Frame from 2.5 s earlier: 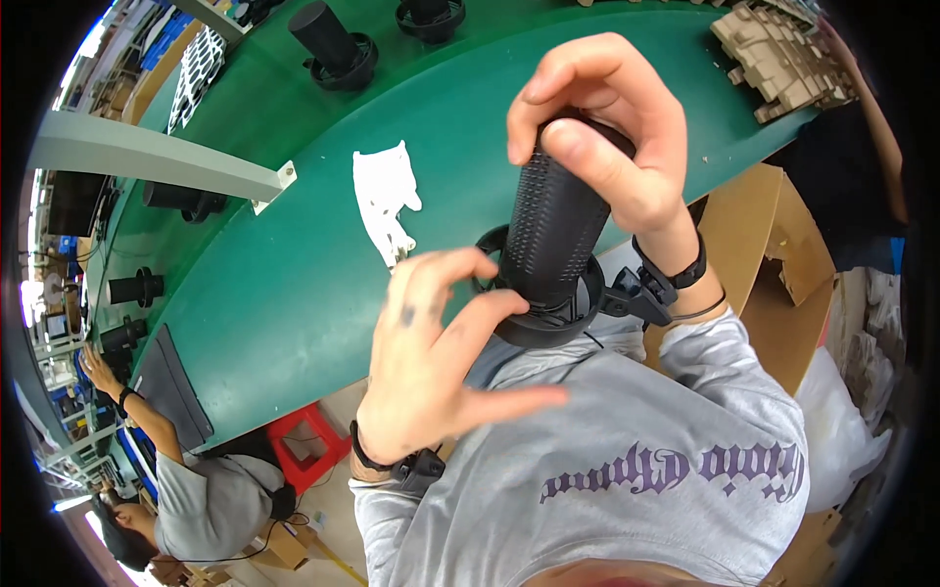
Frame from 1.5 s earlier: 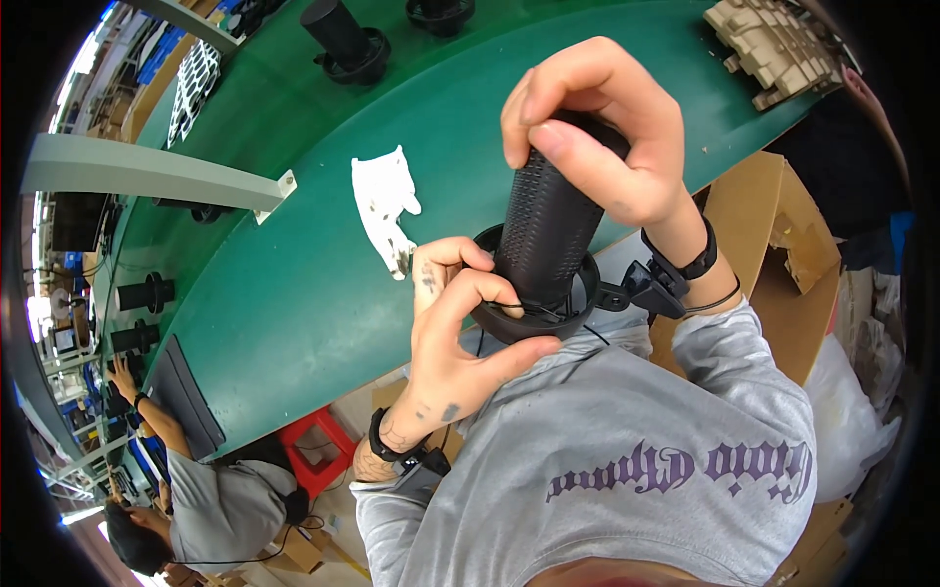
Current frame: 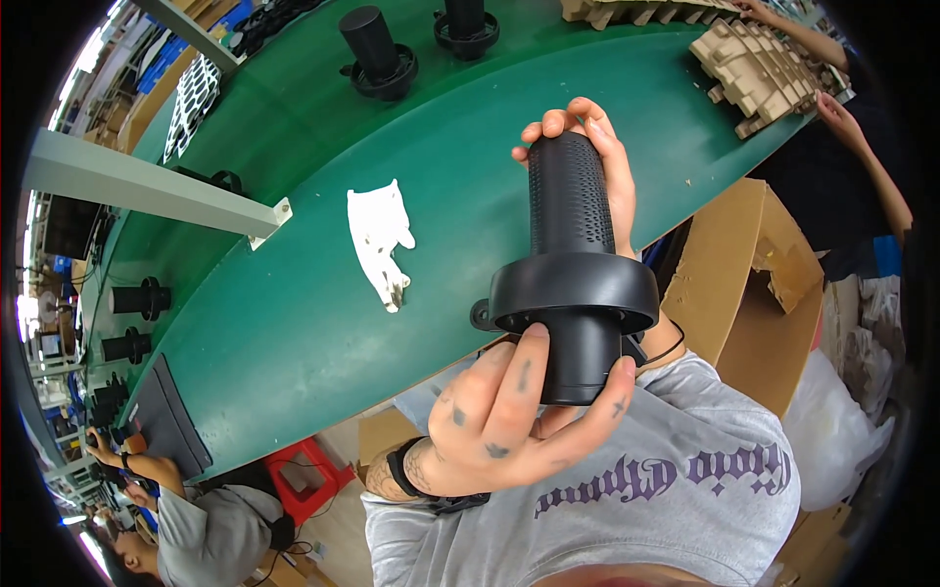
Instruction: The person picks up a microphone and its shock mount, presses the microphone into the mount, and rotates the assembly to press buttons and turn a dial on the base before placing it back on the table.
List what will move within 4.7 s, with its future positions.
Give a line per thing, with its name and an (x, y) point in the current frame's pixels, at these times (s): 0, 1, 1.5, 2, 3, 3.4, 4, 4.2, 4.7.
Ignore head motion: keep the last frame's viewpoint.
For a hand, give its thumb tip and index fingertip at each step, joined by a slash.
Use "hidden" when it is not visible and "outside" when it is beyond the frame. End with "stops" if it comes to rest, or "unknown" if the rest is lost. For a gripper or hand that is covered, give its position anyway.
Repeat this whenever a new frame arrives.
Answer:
black microphone with shock mount: (573, 271) (563, 268) (658, 106) (679, 108) hidden hidden hidden hidden hidden
black microphone with shock mount: (378, 56) (378, 56) (378, 56) (378, 56) (469, 135) (497, 128) (509, 119) (517, 123) (520, 125)
black microphone with shock mount: (466, 23) (466, 23) (466, 23) (518, 20) (544, 244) (567, 237) (580, 270) hidden hidden
left hand: (567, 372)/(620, 372) (577, 373)/(599, 363) (418, 284)/(437, 234) (342, 277)/(336, 234) (447, 181)/(382, 115) (513, 195)/(426, 105) (506, 205)/(533, 172) (519, 223)/(568, 199) (520, 248)/(567, 243)
right hand: (600, 119)/(570, 107) (567, 133)/(526, 127) (663, 65)/(669, 49) outside (565, 109)/(533, 72) (576, 86)/(522, 62) (576, 74)/(503, 56) stops

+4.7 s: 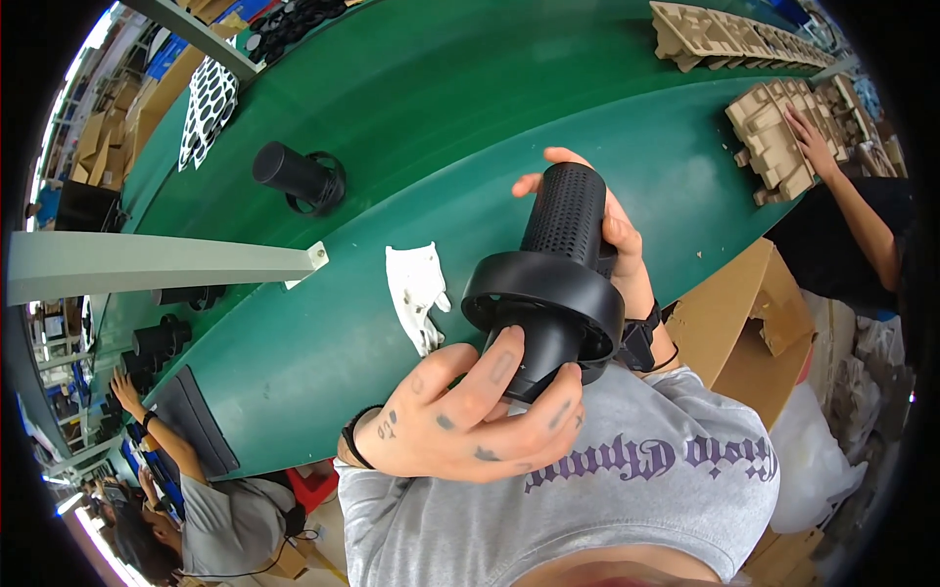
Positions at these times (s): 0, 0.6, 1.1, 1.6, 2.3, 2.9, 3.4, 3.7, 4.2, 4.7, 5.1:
black microphone with shock mount: (548, 283) (560, 315) (637, 104) (650, 117) (647, 110) (648, 119) (676, 133) (695, 149) (683, 156) stops
black microphone with shock mount: hidden hidden (555, 265) (563, 280) (574, 289) (586, 307) (643, 231) (719, 229) (714, 220) (696, 278) (696, 278)
black microphone with shock mount: (298, 178) (298, 178) (298, 178) (298, 178) (298, 178) (298, 178) (298, 178) (298, 178) (298, 178) (322, 167) (244, 211)
black microphone with shock mount: (191, 293) (191, 293) (191, 293) (191, 293) (191, 293) (191, 293) (191, 293) (191, 293) (191, 293) (191, 293) (233, 238)
left hand: (531, 385)/(566, 399) (508, 407)/(539, 411) (538, 349)/(477, 269) (558, 360)/(515, 292) (545, 361)/(602, 368) (563, 404)/(578, 393) (501, 383)/(545, 390) (387, 338)/(416, 318) (407, 336)/(428, 302) (318, 372)/(289, 364) (324, 380)/(297, 375)
right hand: (616, 217)/(539, 145) (615, 244)/(525, 172) (652, 146)/(598, 118) (646, 154)/(583, 131) (650, 162)/(601, 133) (646, 164)/(582, 139) (728, 161)/(736, 130) (692, 146)/(707, 97) (741, 185)/(748, 180) (370, 121)/(361, 74) (239, 200)/(195, 218)

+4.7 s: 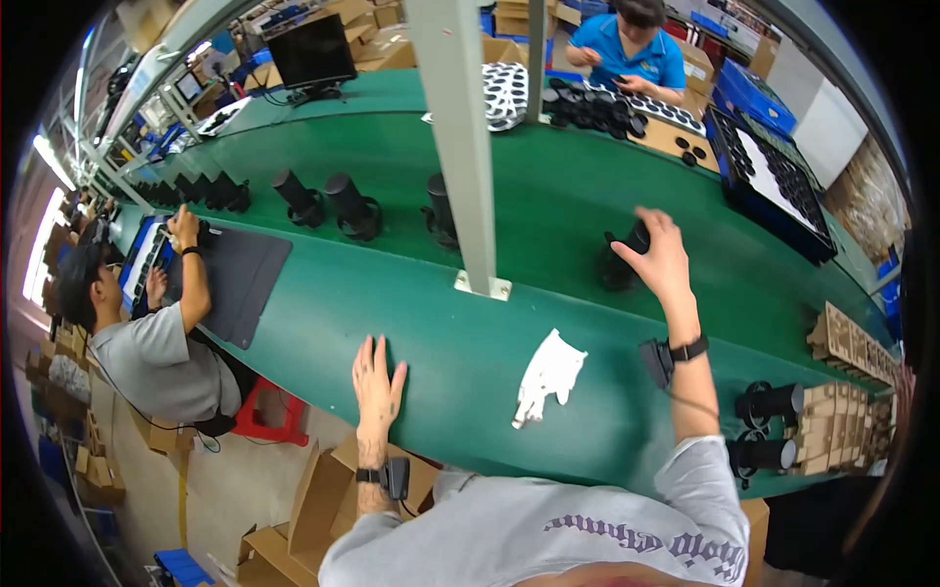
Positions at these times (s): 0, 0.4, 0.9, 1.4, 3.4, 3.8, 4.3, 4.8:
black microphone with shock mount: (627, 255) (529, 216) (606, 281) (610, 451) hidden (667, 428) (682, 412) (681, 420)
black microphone with shock mount: (444, 213) (454, 214) (568, 217) (624, 369) (650, 437) (761, 374) (775, 347) (778, 343)
left hand: (404, 365)/(388, 337) (399, 374)/(381, 350) (389, 375)/(376, 353) (608, 408)/(599, 334) (596, 470)/(608, 488) (661, 436)/(696, 343) (635, 452)/(669, 395) (618, 462)/(666, 435)
right hand: (622, 244)/(641, 210) (489, 197)/(449, 170) (596, 235)/(599, 197) (681, 385)/(687, 344) (715, 415)/(677, 345) (760, 403)/(751, 355) (760, 383)/(744, 348) (762, 385)/(743, 346)

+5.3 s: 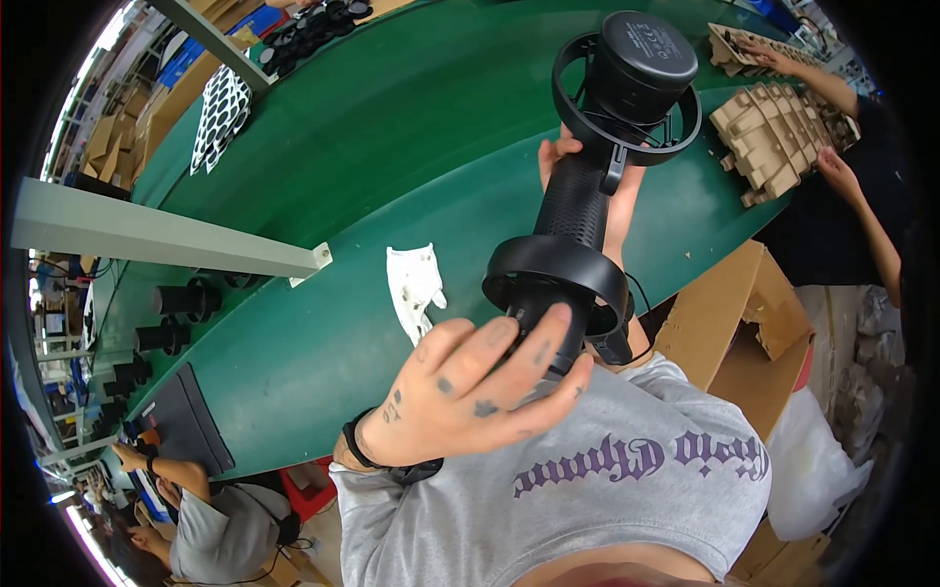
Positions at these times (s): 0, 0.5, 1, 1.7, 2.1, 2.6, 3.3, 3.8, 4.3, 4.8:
black microphone with shock mount: (560, 271) (560, 270) (570, 286) (684, 201) stops
black microphone with shock mount: (629, 94) (620, 98) (640, 129) (646, 140) stops
black microphone with shock mount: (235, 277) (235, 277) (235, 277) (235, 277) (235, 277) (235, 277) (257, 214) (415, 145) (537, 332) (565, 364)
black microphone with shock mount: (188, 299) (188, 299) (188, 299) (188, 299) (188, 299) (188, 299) (224, 261) (336, 91) (499, 249) (527, 285)
left hand: (525, 353)/(583, 356) (543, 376)/(557, 374) (496, 375)/(524, 377) (364, 342)/(376, 330) (309, 347)/(312, 332) (244, 360)/(254, 360) (231, 338)/(231, 345) (226, 339)/(233, 341) (475, 336)/(393, 242) (499, 374)/(514, 340)
right hand: (647, 150)/(585, 119) (634, 152)/(577, 123) (627, 161)/(567, 132) (654, 141)/(661, 94) (710, 172)/(716, 159) (365, 169)/(345, 132) (218, 247)/(180, 269) (376, 100)/(381, 45) (586, 235)/(542, 150) (612, 241)/(537, 150)

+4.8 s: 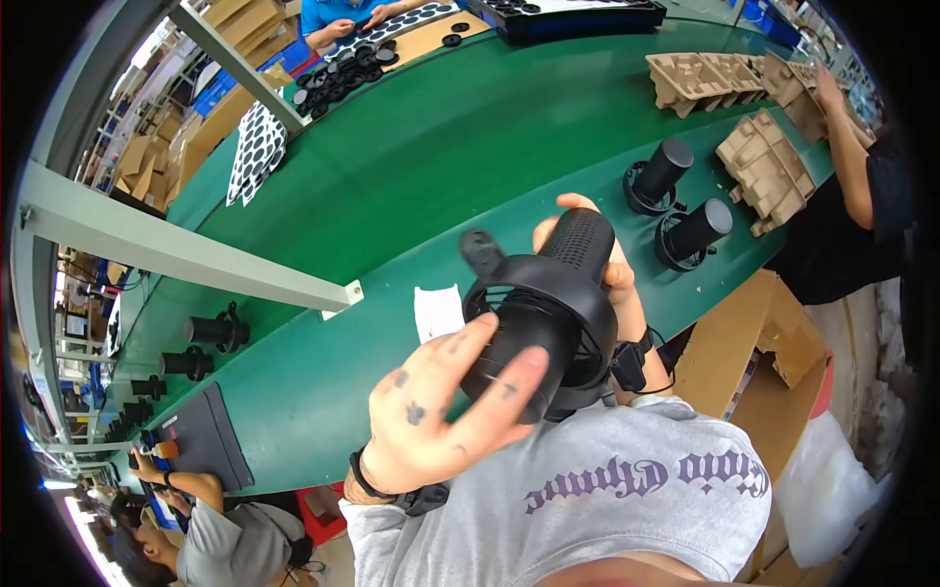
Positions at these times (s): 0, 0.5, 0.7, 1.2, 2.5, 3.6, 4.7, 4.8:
black microphone with shock mount: (582, 390) hidden hidden hidden (557, 283) (585, 321) (670, 233) (674, 230)
black microphone with shock mount: (543, 316) (558, 312) (562, 314) (574, 337) (586, 111) (585, 135) (642, 171) (650, 170)
left hand: (515, 390)/(524, 353) (521, 398)/(570, 412) (537, 425)/(561, 408) (503, 425)/(537, 423) (519, 349)/(501, 308) (527, 393)/(544, 405) (388, 386)/(409, 358) (385, 385)/(404, 358)
right hand: (615, 271)/(550, 193) (624, 267)/(544, 191) (624, 272)/(543, 194) (634, 299)/(553, 209) (645, 174)/(593, 158) (641, 182)/(589, 164) (640, 166)/(643, 122) (652, 161)/(662, 117)

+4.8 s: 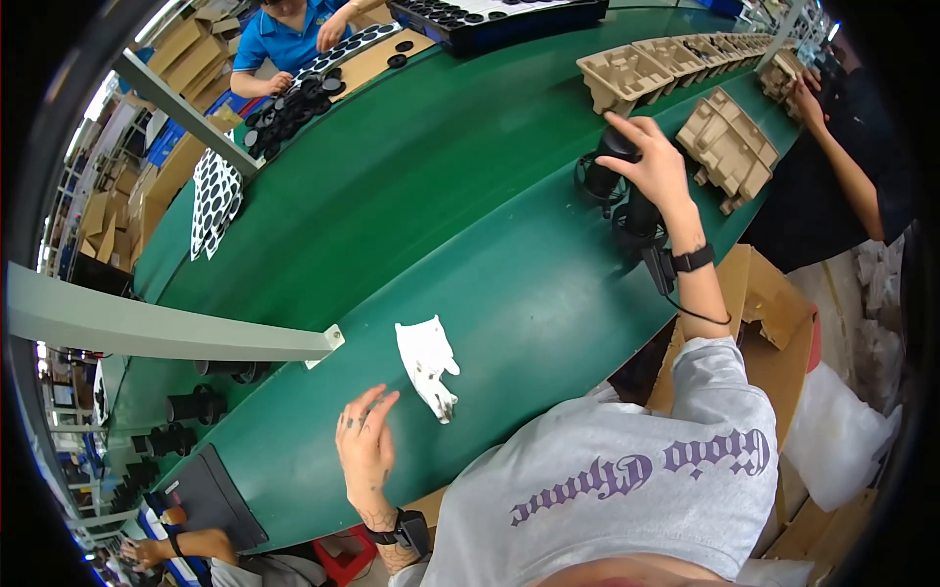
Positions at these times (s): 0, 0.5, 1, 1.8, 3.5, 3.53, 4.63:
black microphone with shock mount: (232, 368) (232, 368) (232, 368) (254, 395) (536, 422) (536, 423) hidden
black microphone with shock mount: (197, 405) (197, 405) (197, 405) (199, 402) (472, 376) (471, 377) (492, 386)
left hand: (377, 424)/(391, 396) (278, 442)/(263, 439) (254, 438)/(243, 443) (250, 435)/(239, 441) (470, 465)/(437, 453) (468, 466)/(439, 457) (481, 486)/(507, 473)
right hand: (608, 158)/(613, 112) (645, 173)/(638, 153) (252, 434)/(222, 423) (190, 414)/(158, 386) (543, 270)/(457, 218) (544, 271)/(457, 218) (554, 280)/(447, 240)

